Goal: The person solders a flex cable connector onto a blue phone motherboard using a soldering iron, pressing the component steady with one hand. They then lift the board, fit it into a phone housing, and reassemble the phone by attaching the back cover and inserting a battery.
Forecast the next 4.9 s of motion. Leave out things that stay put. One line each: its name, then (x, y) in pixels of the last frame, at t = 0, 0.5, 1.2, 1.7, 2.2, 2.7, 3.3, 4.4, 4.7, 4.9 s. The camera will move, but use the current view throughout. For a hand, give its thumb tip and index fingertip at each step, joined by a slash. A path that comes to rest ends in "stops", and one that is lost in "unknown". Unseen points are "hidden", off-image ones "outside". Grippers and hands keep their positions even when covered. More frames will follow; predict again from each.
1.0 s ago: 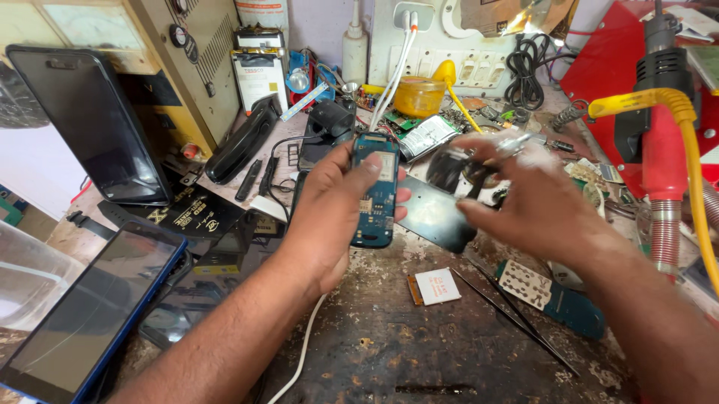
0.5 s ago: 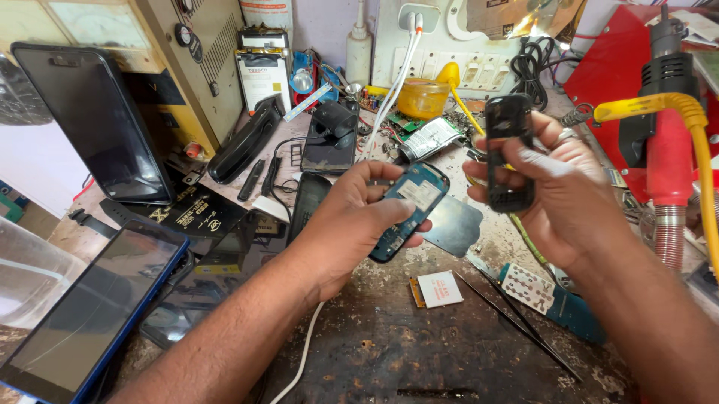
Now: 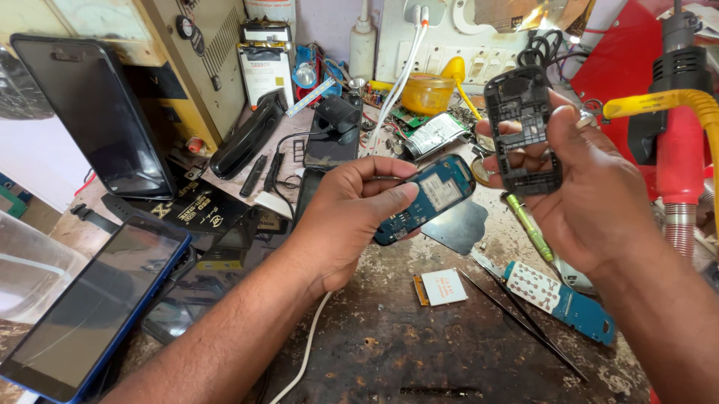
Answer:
phone body with blue motherboard: (425, 199) (434, 211) (434, 172) (436, 168) (444, 185) (450, 193) (437, 183) (434, 182) (451, 192) (453, 181)
black phone rear housing frame: (522, 132) (432, 211) (434, 173) (436, 175) (444, 190) (450, 197) (437, 190) (434, 187) (451, 196) (453, 185)
left hand: (413, 189)/(415, 175) (377, 142)/(425, 184) (410, 177)/(419, 147) (420, 191)/(431, 157) (439, 204)/(442, 170) (446, 209)/(449, 182) (434, 200)/(437, 172) (432, 198)/(437, 163) (434, 201)/(445, 167) (442, 201)/(448, 161)
right hand: (554, 112)/(514, 90) (429, 245)/(423, 174) (488, 163)/(461, 143) (485, 185)/(467, 159) (470, 202)/(466, 167) (471, 211)/(477, 177) (485, 195)/(481, 161) (460, 205)/(464, 166) (460, 208)/(470, 177) (472, 196)/(478, 165)

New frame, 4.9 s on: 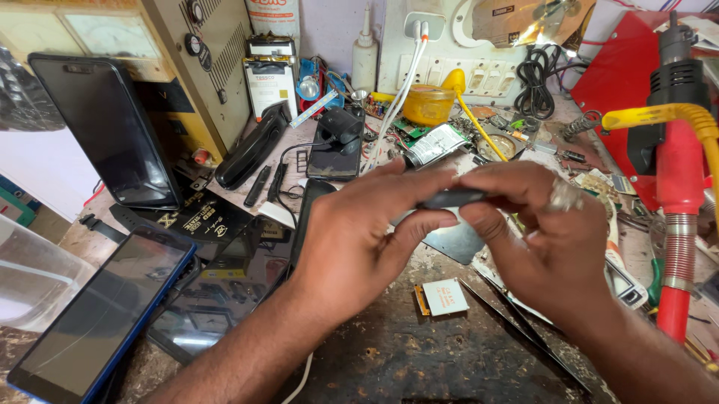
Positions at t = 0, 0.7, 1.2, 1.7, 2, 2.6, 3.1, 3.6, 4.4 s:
phone body with blue motherboard: (449, 196) (449, 202) (440, 200) (449, 201) (436, 199) (380, 217) (359, 152) (290, 119) (329, 143)
black phone rear housing frame: (449, 201) (449, 205) (440, 205) (448, 205) (436, 202) (380, 220) (360, 154) (290, 119) (329, 143)
black phone battery with red mark: hidden hidden hidden hidden hidden hidden (318, 263) (305, 264) (382, 143)
left hand: (438, 217)/(443, 177) (433, 220)/(433, 184) (436, 224)/(440, 180) (442, 230)/(443, 173) (442, 224)/(449, 179) (371, 150)/(381, 164) (364, 154)/(363, 132) (288, 122)/(289, 80) (289, 114)/(341, 105)
right hand: (469, 211)/(474, 181) (455, 214)/(459, 187) (464, 220)/(471, 180) (472, 216)/(481, 190) (476, 204)/(473, 177) (414, 254)/(409, 205) (453, 199)/(454, 173) (312, 269)/(313, 248) (401, 150)/(395, 132)

